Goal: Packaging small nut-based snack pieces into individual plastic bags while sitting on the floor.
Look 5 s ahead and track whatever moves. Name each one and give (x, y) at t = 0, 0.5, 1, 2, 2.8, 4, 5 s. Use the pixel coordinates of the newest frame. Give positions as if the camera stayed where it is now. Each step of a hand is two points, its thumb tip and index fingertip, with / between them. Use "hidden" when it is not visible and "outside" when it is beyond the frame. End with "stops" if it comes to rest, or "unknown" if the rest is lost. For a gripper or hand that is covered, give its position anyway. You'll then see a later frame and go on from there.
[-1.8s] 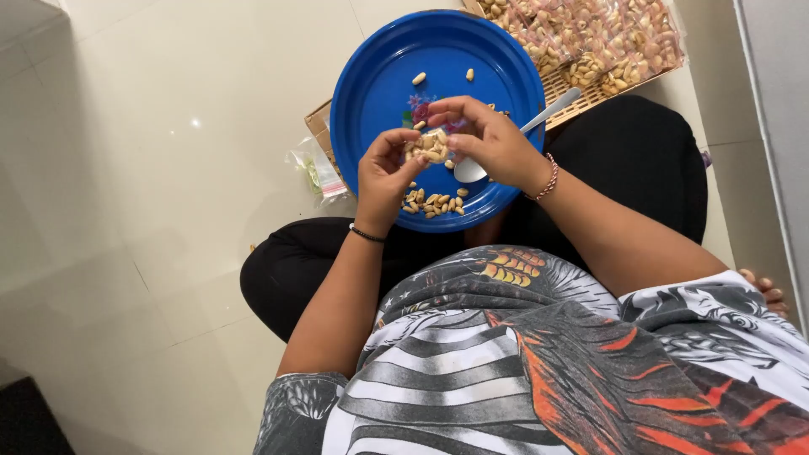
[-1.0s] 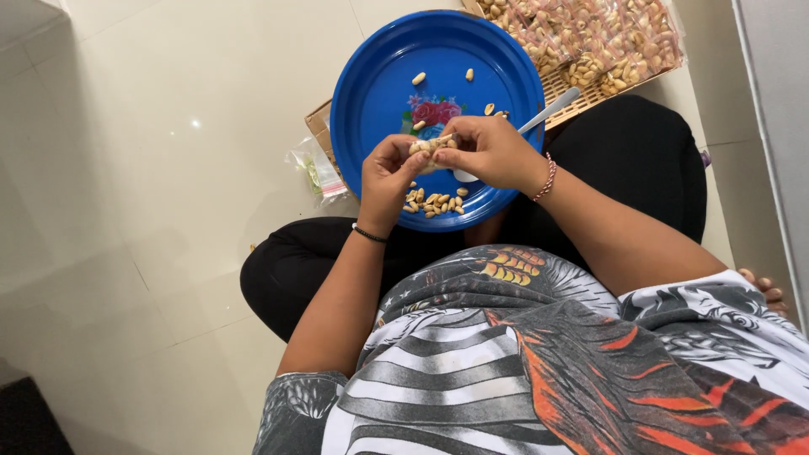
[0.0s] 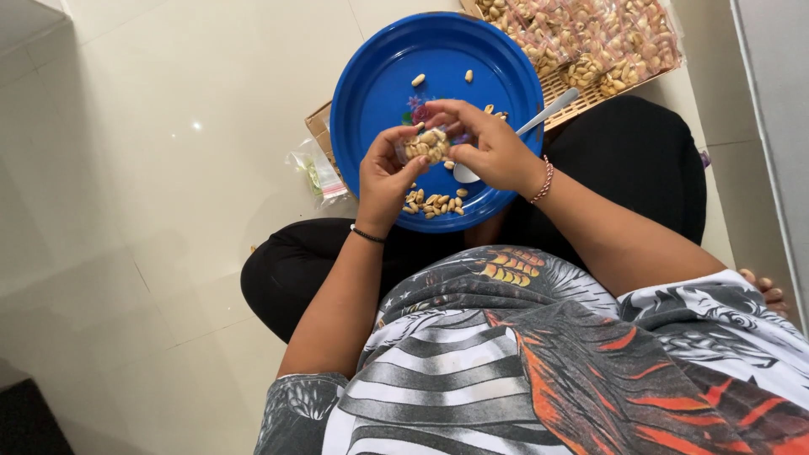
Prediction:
small filled bag of peanuts: (427, 145) (432, 149) (457, 117) (645, 56) (594, 84) hidden hidden
left hand: (430, 156)/(416, 126) (433, 159)/(425, 148) (402, 149)/(392, 125) (349, 186)/(313, 159) (315, 176)/(318, 178) (348, 149)/(338, 147) (324, 151)/(323, 149)
right hand: (453, 151)/(425, 107) (439, 149)/(437, 147) (474, 117)/(468, 106) (664, 32)/(656, 34) (609, 81)/(611, 80) (599, 84)/(600, 82) (597, 77)/(600, 73)

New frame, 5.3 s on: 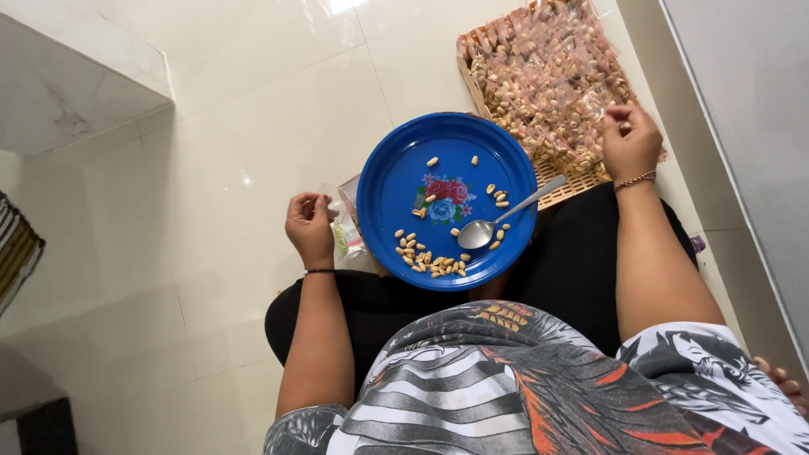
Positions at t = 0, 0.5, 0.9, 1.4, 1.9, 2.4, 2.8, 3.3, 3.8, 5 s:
small clear zip bag: (331, 202) (381, 192) (400, 196) (435, 198) (431, 221) (427, 217) (425, 222) (421, 178) (418, 183) (430, 187)
left hand: (320, 197)/(317, 196) (355, 182)/(348, 189) (384, 193)/(377, 197) (418, 201)/(396, 183) (437, 224)/(432, 215) (422, 215)/(427, 216) (419, 219)/(425, 217) (405, 193)/(406, 195) (423, 187)/(425, 201) (425, 201)/(426, 197)
right hand: (605, 120)/(607, 113) (421, 213)/(403, 200) (425, 201)/(417, 199) (445, 185)/(452, 202) (429, 213)/(443, 224) (433, 223)/(444, 222) (431, 225)/(439, 223) (436, 197)/(435, 196) (425, 204)/(425, 205) (437, 192)/(434, 205)

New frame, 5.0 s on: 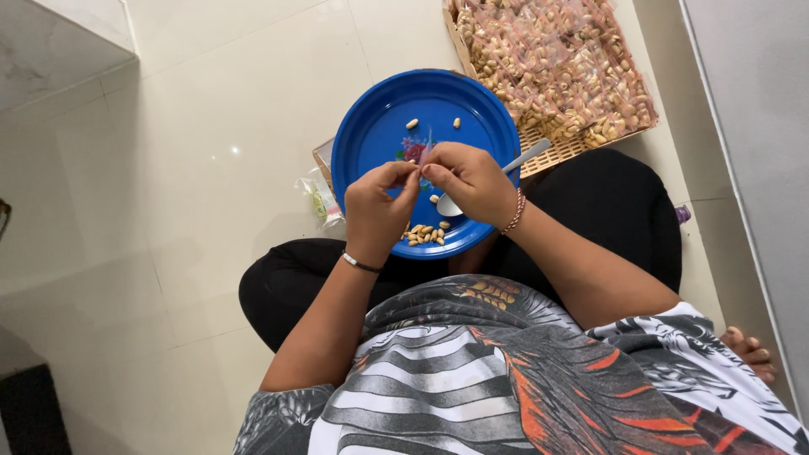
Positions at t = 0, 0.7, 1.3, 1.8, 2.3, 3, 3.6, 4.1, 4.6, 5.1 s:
small clear zip bag: (421, 159) (423, 160) (426, 175) (425, 176) (430, 165) (425, 183) (427, 180) (430, 175) (433, 163) (424, 176)
left hand: (415, 174)/(417, 170) (431, 180)/(429, 169) (426, 176)/(427, 177) (419, 173)/(427, 177) (416, 177)/(421, 178) (415, 177)/(423, 185) (413, 180)/(423, 187) (426, 180)/(427, 183) (416, 185)/(426, 181) (419, 186)/(426, 186)
right hand: (428, 164)/(426, 179) (436, 158)/(438, 171) (429, 180)/(441, 187) (430, 177)/(435, 187) (426, 183)/(433, 187) (433, 171)/(438, 195) (435, 181)/(435, 188) (435, 185)/(435, 190) (434, 180)/(432, 185) (436, 175)/(434, 181)

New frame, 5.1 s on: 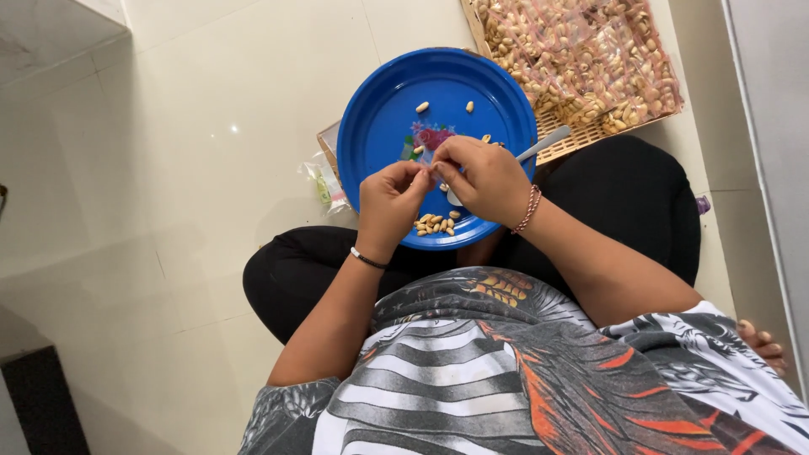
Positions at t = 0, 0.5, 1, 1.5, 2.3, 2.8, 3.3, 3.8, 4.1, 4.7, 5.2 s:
small clear zip bag: (429, 164) (428, 166) (419, 167) (428, 167) (373, 159) (372, 164) (368, 166) (376, 171) (381, 176) (390, 183) (398, 180)
metal spoon: (522, 157) (522, 157) (522, 157) (522, 157) (519, 153) (504, 68) (449, 167) (516, 178) (467, 191) (463, 159) (402, 181)
left hand: (423, 175)/(430, 174) (425, 173)/(428, 181) (413, 176)/(410, 185) (433, 187)/(432, 143) (389, 163)/(370, 137) (389, 170)/(370, 143) (384, 172)/(365, 145) (388, 179)/(374, 152) (396, 182)/(381, 153) (398, 189)/(391, 161) (404, 190)/(396, 158)
right hand: (441, 163)/(439, 169) (435, 174)/(443, 182) (433, 165)/(438, 177) (438, 172)/(444, 175) (552, 132)/(555, 128) (553, 67)/(546, 62) (485, 150)/(474, 151) (569, 153)/(559, 157) (502, 175)/(494, 176) (511, 135)/(502, 134) (443, 173)/(446, 176)

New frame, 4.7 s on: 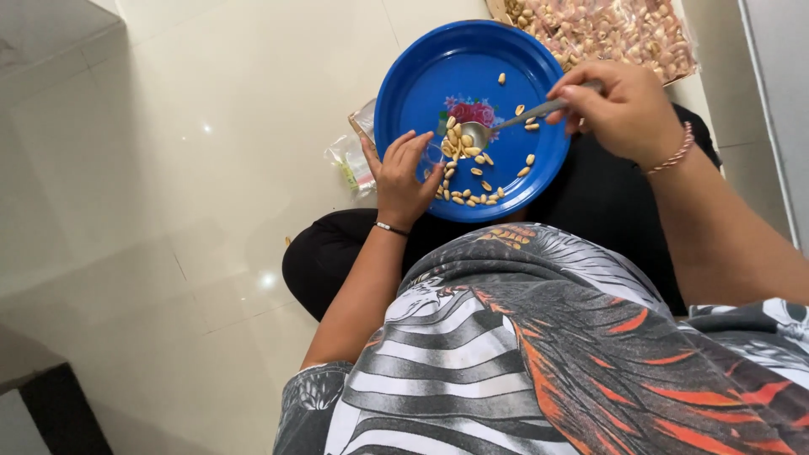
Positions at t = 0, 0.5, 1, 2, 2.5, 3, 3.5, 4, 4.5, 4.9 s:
metal spoon: (518, 119) (477, 137) (473, 142) (560, 79) (504, 171) (505, 114) (480, 122) (461, 146) (530, 62) (523, 125)
left hand: (439, 164)/(431, 135) (445, 165)/(437, 131) (451, 165)/(440, 136) (432, 157)/(417, 126) (438, 155)/(424, 124) (445, 159)/(432, 128) (444, 162)/(432, 126) (440, 161)/(429, 128) (438, 161)/(420, 124) (432, 161)/(413, 123)
right hand: (564, 94)/(554, 94) (500, 133)/(504, 136) (519, 138)/(505, 138) (621, 79)/(611, 73) (544, 148)/(535, 151) (553, 87)/(546, 87) (518, 113)/(513, 113) (483, 150)/(486, 143) (585, 54)/(575, 45) (582, 107)/(567, 105)

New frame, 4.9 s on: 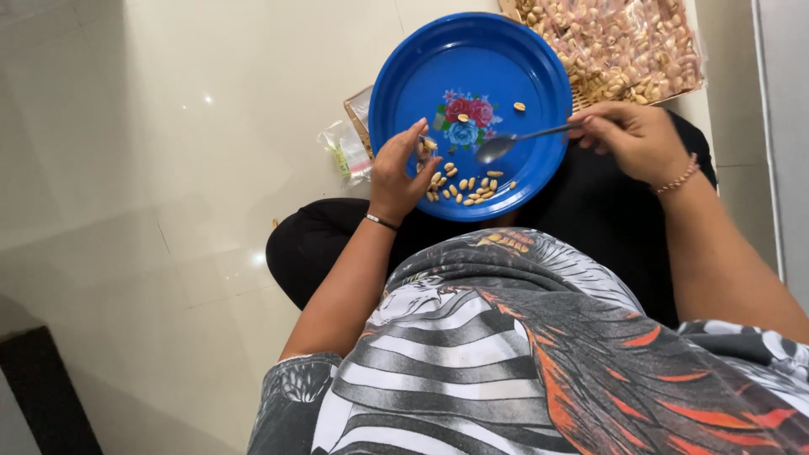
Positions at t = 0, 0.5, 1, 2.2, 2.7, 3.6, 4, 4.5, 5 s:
small clear zip bag: (425, 149) (427, 153) (427, 155) (436, 160) (435, 170) (446, 152) (443, 153) (433, 161) (432, 163)
metal spoon: (531, 135) (487, 172) (513, 120) (517, 162) (484, 161) stops
left hand: (436, 162)/(423, 121) (439, 160)/(419, 119) (437, 162)/(418, 121) (445, 172)/(426, 119) (450, 190)/(446, 112) (457, 165)/(464, 137) (443, 151)/(460, 140) (459, 164)/(456, 141) (459, 167)/(447, 171)
right hand: (591, 124)/(576, 119) (526, 158)/(517, 159) (563, 108)/(553, 105) (561, 155)/(562, 131) (455, 180)/(445, 172) (459, 142)/(461, 140) (450, 163)/(446, 154) (448, 160)/(440, 154) (437, 167)/(441, 166)

